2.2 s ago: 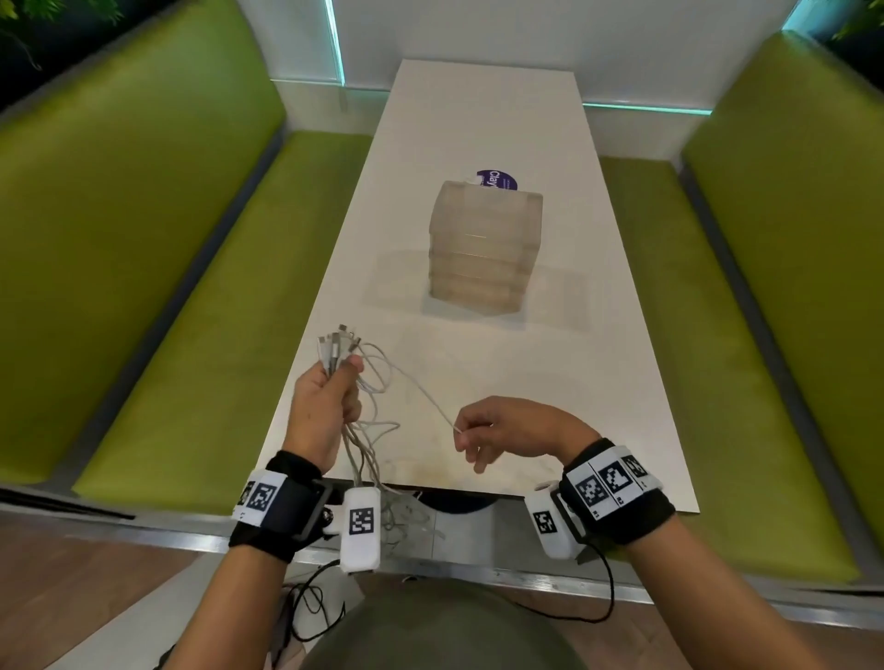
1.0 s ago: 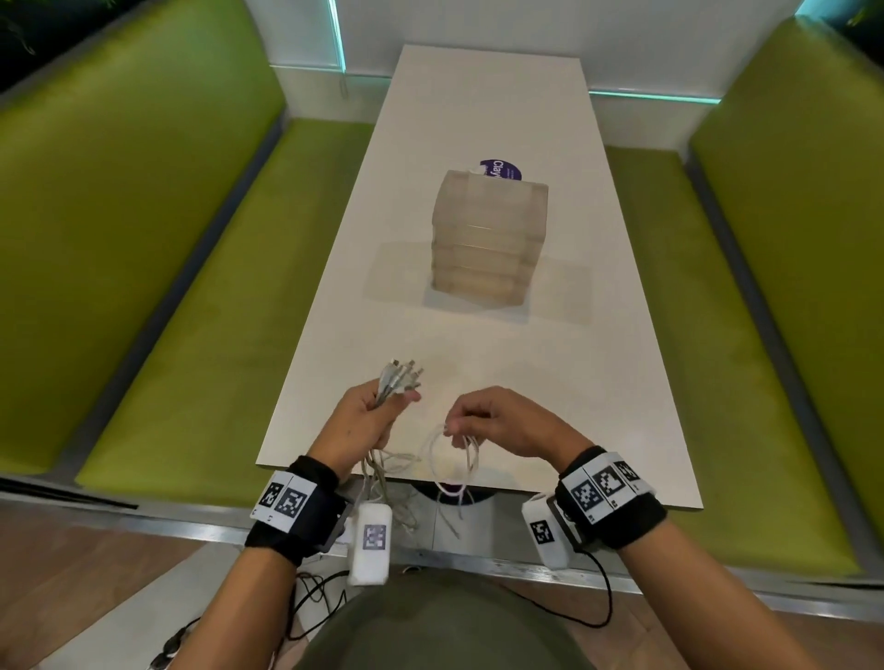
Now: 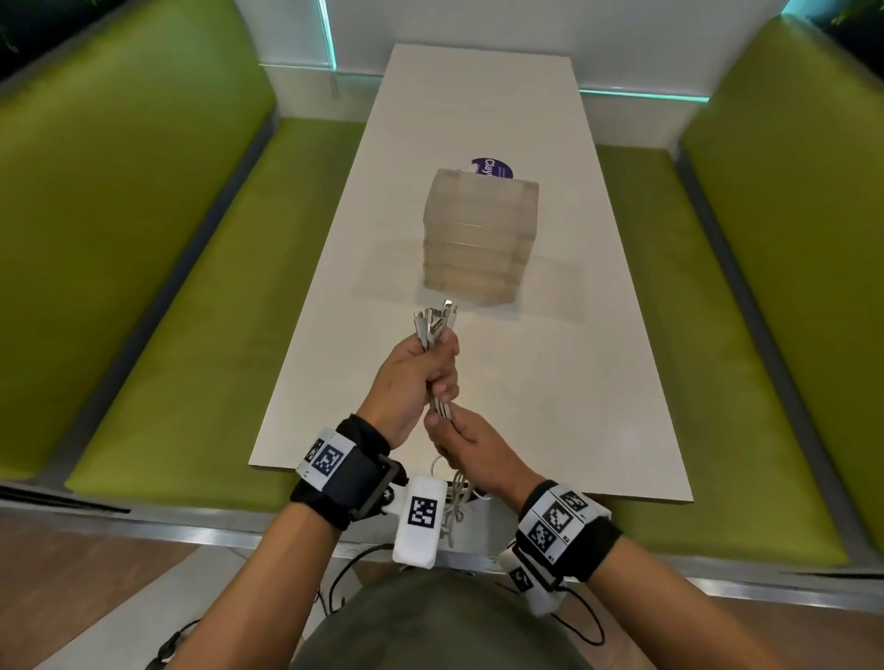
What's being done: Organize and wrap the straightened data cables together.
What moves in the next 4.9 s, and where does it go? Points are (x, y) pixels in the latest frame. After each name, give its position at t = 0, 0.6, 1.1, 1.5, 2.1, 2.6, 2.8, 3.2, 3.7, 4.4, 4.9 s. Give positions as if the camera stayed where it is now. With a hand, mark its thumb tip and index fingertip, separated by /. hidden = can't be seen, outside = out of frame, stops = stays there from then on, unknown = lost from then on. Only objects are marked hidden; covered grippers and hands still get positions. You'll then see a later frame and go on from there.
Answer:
bundle of white data cables: (439, 398) (449, 397) (439, 407) (452, 404) (440, 411) (422, 423) (426, 419) (431, 367) (460, 350) (454, 336) (459, 358)
left hand: (449, 333)/(451, 357) (465, 296)/(465, 324) (462, 344)/(458, 341) (468, 371)/(429, 286) (445, 357)/(460, 377) (447, 372)/(451, 391) (446, 375)/(451, 401) (449, 320)/(454, 342) (481, 312)/(479, 344) (425, 261)/(476, 279) (447, 263)/(473, 299)
right hand: (424, 412)/(438, 441) (418, 432)/(443, 466) (455, 428)/(458, 366) (451, 333)/(442, 364) (454, 320)/(449, 348) (450, 386)/(460, 391) (455, 370)/(465, 382) (473, 287)/(484, 307) (493, 260)/(509, 286) (445, 342)/(462, 359) (445, 365)/(442, 392)

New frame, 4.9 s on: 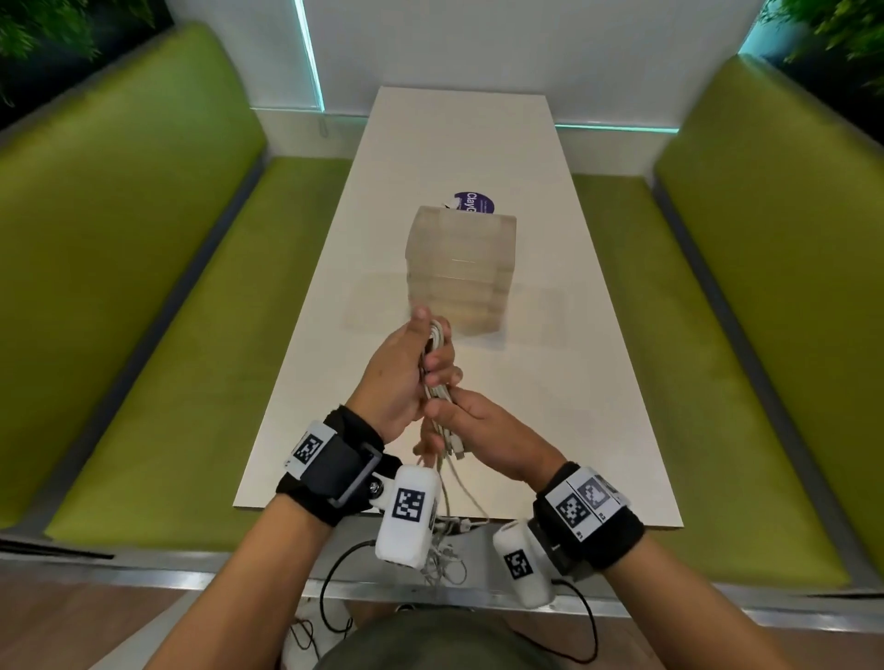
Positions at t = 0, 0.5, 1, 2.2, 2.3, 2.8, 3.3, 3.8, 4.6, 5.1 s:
bundle of white data cables: (438, 394) (446, 398) (469, 381) (498, 343) (494, 347) (441, 473) (448, 479) (440, 459) (443, 429) (451, 348)
left hand: (423, 302)/(449, 336) (448, 305)/(465, 347) (463, 376)/(465, 350) (468, 419)/(456, 462) (458, 415)/(455, 461) (470, 432)/(479, 485) (473, 446)/(485, 499) (472, 452)/(444, 485) (440, 429)/(472, 452) (457, 406)/(455, 426)
right hand: (424, 401)/(422, 428) (426, 408)/(422, 449) (455, 353)/(444, 386) (491, 329)/(478, 354) (482, 342)/(467, 366) (469, 468)/(472, 480) (469, 478)/(466, 467) (459, 507)/(448, 441) (472, 433)/(479, 432) (469, 353)/(486, 358)

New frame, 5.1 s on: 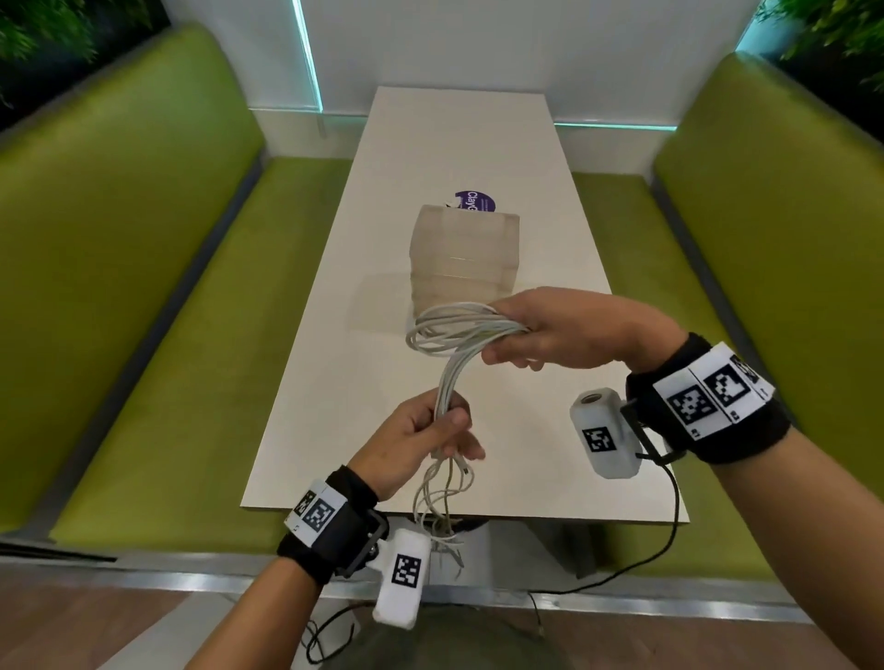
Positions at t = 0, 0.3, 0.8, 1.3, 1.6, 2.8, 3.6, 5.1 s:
bundle of white data cables: (460, 345) (447, 364) (437, 396) (436, 411) (438, 415) (422, 447) (516, 314) (468, 470)
left hand: (467, 403)/(465, 423) (421, 357)/(444, 354) (405, 352)/(429, 344) (438, 391)/(442, 344) (456, 443)/(456, 344) (415, 333)/(403, 394) (448, 419)/(444, 455) (492, 495)/(491, 463)
right hand: (479, 350)/(496, 355) (462, 379)/(473, 391) (413, 422)/(435, 443) (413, 440)/(428, 469) (411, 447)/(431, 468) (391, 462)/(419, 481) (483, 318)/(487, 331) (486, 495)/(494, 481)

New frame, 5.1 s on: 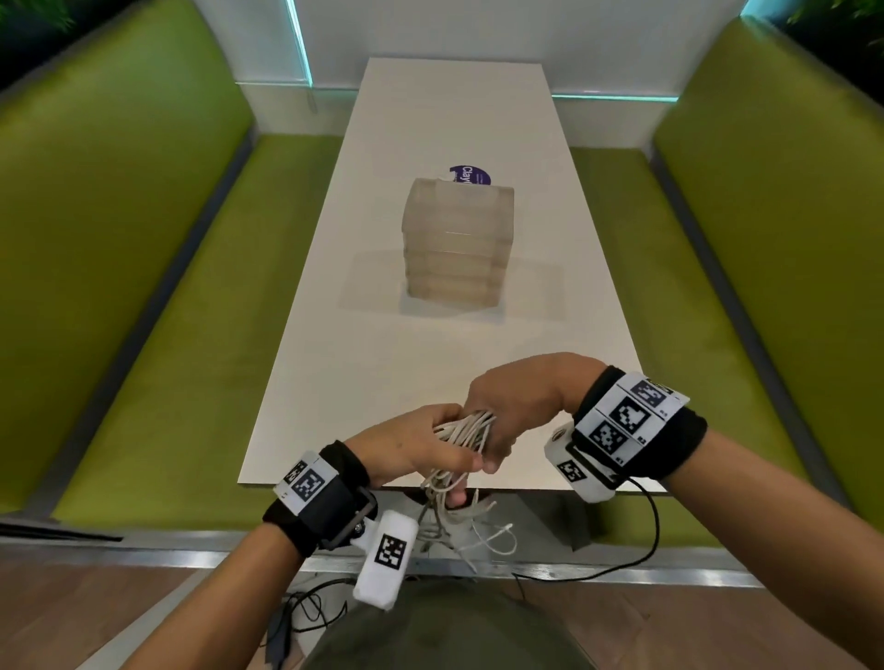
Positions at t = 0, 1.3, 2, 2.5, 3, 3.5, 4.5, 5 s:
bundle of white data cables: (461, 442) (479, 327) (434, 375) (429, 378) (435, 393) (442, 404) (523, 299) (508, 308)
left hand: (484, 466)/(484, 436) (456, 397)/(456, 417) (404, 340)/(421, 334) (459, 360)/(421, 315) (458, 362)/(436, 349) (467, 360)/(446, 359) (461, 411)/(458, 431) (478, 397)/(470, 416)
right hand: (479, 466)/(488, 453) (490, 353)/(522, 354) (411, 406)/(444, 406) (419, 414)/(418, 412) (410, 417)/(423, 433) (428, 443)/(435, 449) (482, 311)/(486, 326) (472, 322)/(480, 338)

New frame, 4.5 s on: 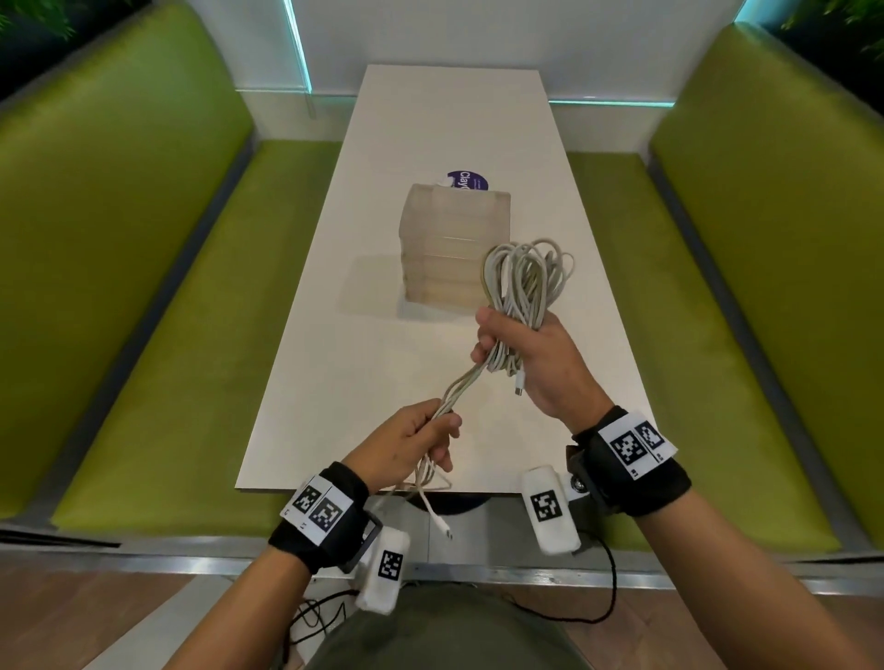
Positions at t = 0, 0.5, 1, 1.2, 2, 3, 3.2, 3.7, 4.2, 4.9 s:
bundle of white data cables: (518, 304) (503, 312) (465, 382) (464, 390) (467, 425) (481, 353) (479, 340) (431, 370) (429, 383) (419, 380)
left hand: (458, 416)/(455, 435) (474, 402)/(467, 420) (465, 411)/(453, 433) (469, 410)/(461, 437) (489, 458)/(491, 415) (447, 415)/(448, 439) (404, 368)/(436, 413) (389, 345)/(413, 346) (393, 339)/(414, 336) (433, 346)/(412, 331)
right hand: (478, 316)/(482, 330) (467, 326)/(475, 343) (471, 428)/(469, 412) (472, 427)/(468, 423) (481, 450)/(475, 428) (497, 375)/(514, 374) (487, 368)/(507, 371) (432, 397)/(442, 395) (406, 422)/(439, 416) (416, 425)/(418, 416)

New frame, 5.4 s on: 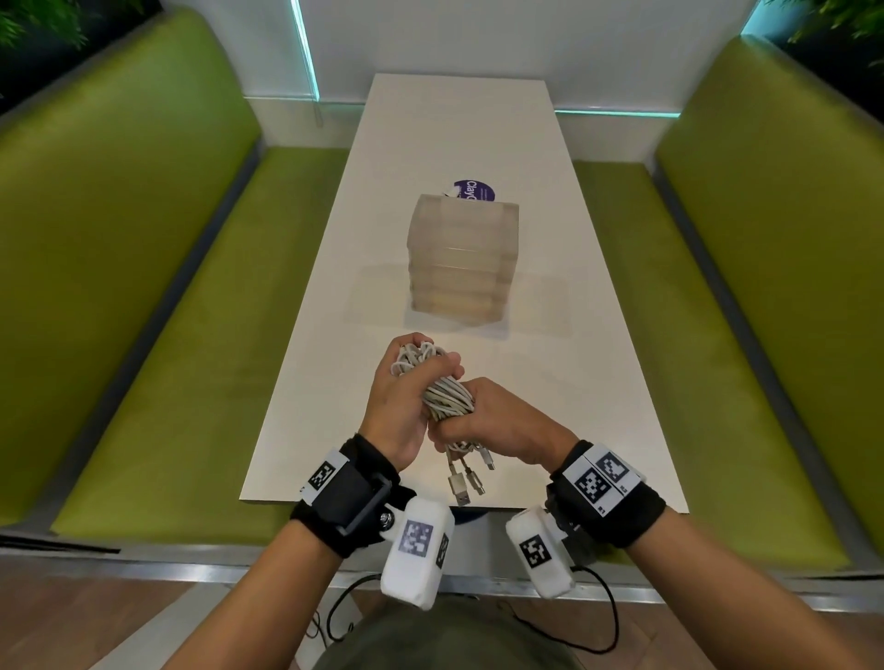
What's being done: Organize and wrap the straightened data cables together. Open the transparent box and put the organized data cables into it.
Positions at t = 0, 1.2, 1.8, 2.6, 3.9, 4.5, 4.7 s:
bundle of white data cables: (441, 394) (469, 364) (423, 398) (381, 318) (403, 351) stops
transparent plastic drawer box: (463, 258) (463, 258) (463, 258) (466, 279) (470, 333) stops
left hand: (455, 359)/(435, 346) (449, 371)/(419, 349) (442, 373)/(425, 358) (403, 319)/(393, 284) (435, 365)/(424, 324) stops
right hand: (439, 437)/(439, 434) (444, 407)/(439, 395) (407, 435)/(404, 444) (466, 277)/(486, 283) (471, 442)/(462, 404) (471, 476)/(463, 464) (474, 496)/(465, 488)

